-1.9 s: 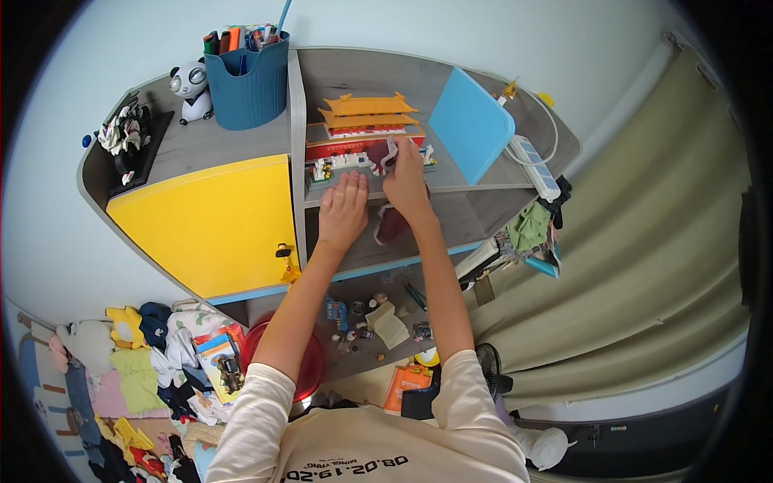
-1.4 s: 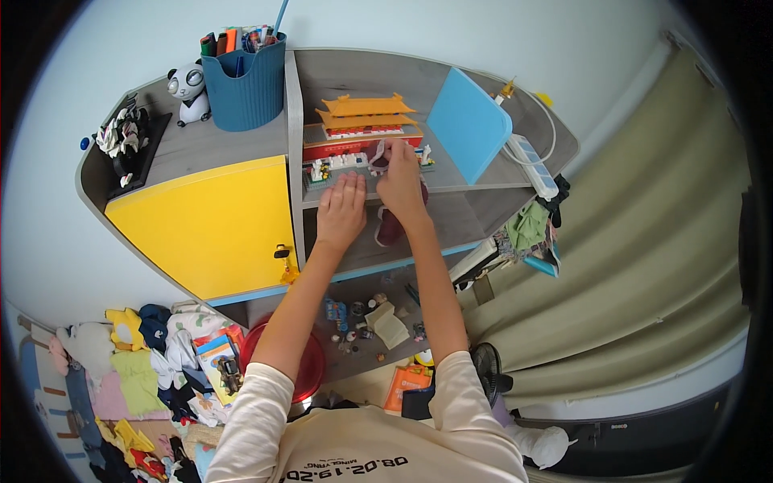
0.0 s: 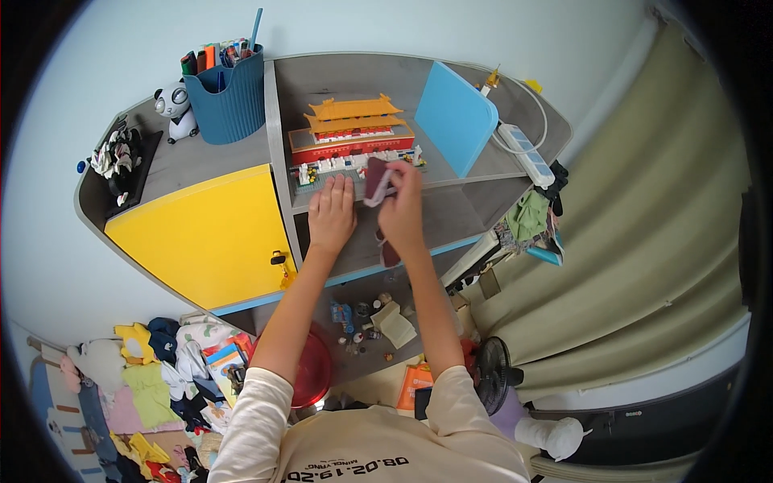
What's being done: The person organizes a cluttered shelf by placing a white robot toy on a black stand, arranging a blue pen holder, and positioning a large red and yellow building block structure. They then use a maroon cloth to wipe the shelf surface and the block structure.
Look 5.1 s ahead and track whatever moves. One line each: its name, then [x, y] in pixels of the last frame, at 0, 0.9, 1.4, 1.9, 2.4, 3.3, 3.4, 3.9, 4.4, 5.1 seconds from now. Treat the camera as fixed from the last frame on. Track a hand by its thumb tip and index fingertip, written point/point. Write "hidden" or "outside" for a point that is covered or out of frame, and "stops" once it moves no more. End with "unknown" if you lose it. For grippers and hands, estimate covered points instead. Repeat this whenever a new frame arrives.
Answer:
maroon cloth with pale trim: [379, 193] [344, 225] [340, 204] [347, 206] [343, 196] [373, 212] [381, 207] [397, 223] [354, 241] [350, 237]
right hand: [384, 188]/[389, 167] [323, 179]/[337, 154] [328, 181]/[337, 163] [343, 178]/[353, 153] [343, 182]/[357, 162] [386, 174]/[397, 163] [389, 180]/[398, 168] [418, 200]/[424, 183] [334, 186]/[320, 166] [339, 187]/[325, 175]

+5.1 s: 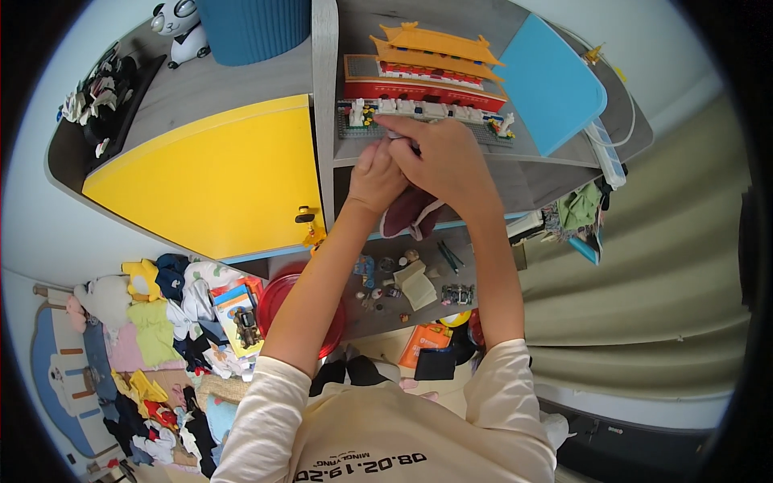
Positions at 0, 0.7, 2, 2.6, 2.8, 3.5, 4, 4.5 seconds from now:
maroon cloth with pale trim: [409, 208] [417, 211] [415, 193] [416, 189] [417, 188] [417, 187] [410, 186] [422, 182]
right hand: [405, 139]/[386, 119] [402, 140]/[386, 123] [390, 118]/[394, 115] [384, 116]/[393, 117] [384, 114]/[386, 115] [383, 115]/[392, 117] [379, 117]/[393, 116] [395, 105]/[396, 100]

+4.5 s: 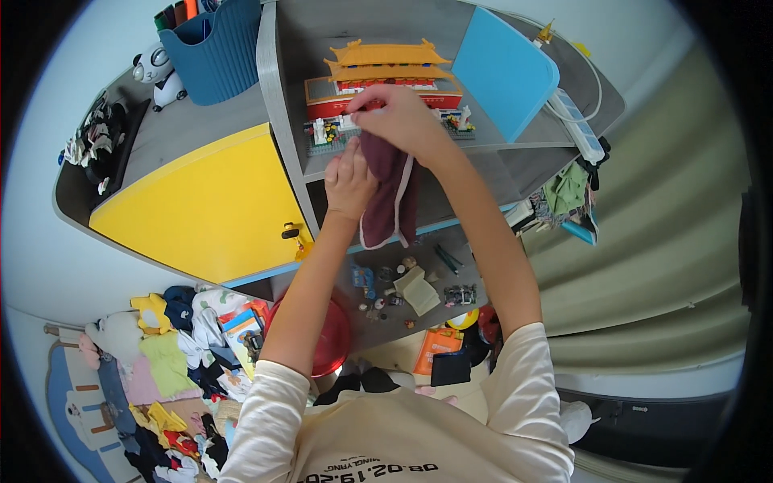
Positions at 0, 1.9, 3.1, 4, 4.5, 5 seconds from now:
maroon cloth with pale trim: [389, 185] [383, 210] [387, 208] [385, 193] [469, 210] [457, 201]
left hand: [369, 159]/[368, 140] [379, 160]/[379, 140] [383, 160]/[384, 141] [374, 156]/[376, 142] [374, 163]/[379, 137] [444, 234]/[437, 186]
right hand: [353, 119]/[354, 114] [348, 131]/[359, 125] [356, 131]/[359, 128] [347, 125]/[347, 114] [487, 132]/[487, 124] [493, 183]/[515, 148]

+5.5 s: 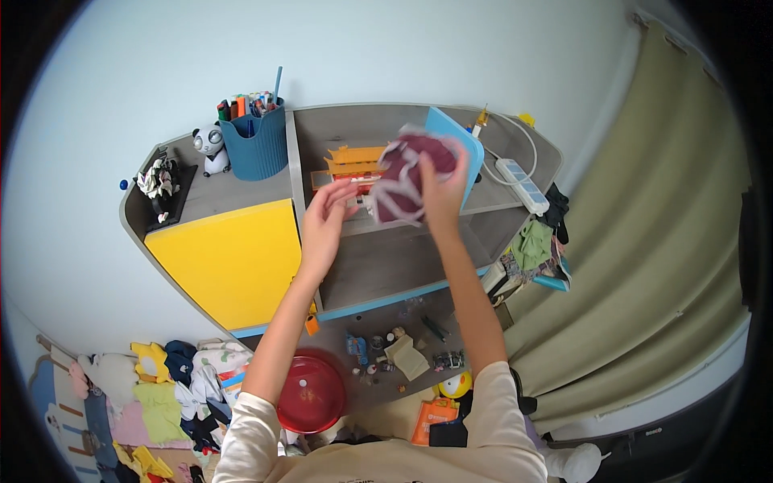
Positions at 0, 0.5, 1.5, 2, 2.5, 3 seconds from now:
maroon cloth with pale trim: [411, 175] [386, 147] [386, 119] [379, 153] [408, 112] [460, 232]
left hand: [346, 201]/[349, 180] [347, 153]/[349, 147] [328, 156]/[341, 148] [331, 158]/[336, 156] [335, 149]/[338, 148] [350, 175]/[349, 131]
right hand: [418, 158]/[445, 137] [355, 149]/[363, 130] [390, 104]/[402, 92] [356, 148]/[365, 133] [419, 86]/[433, 79] [481, 214]/[475, 204]

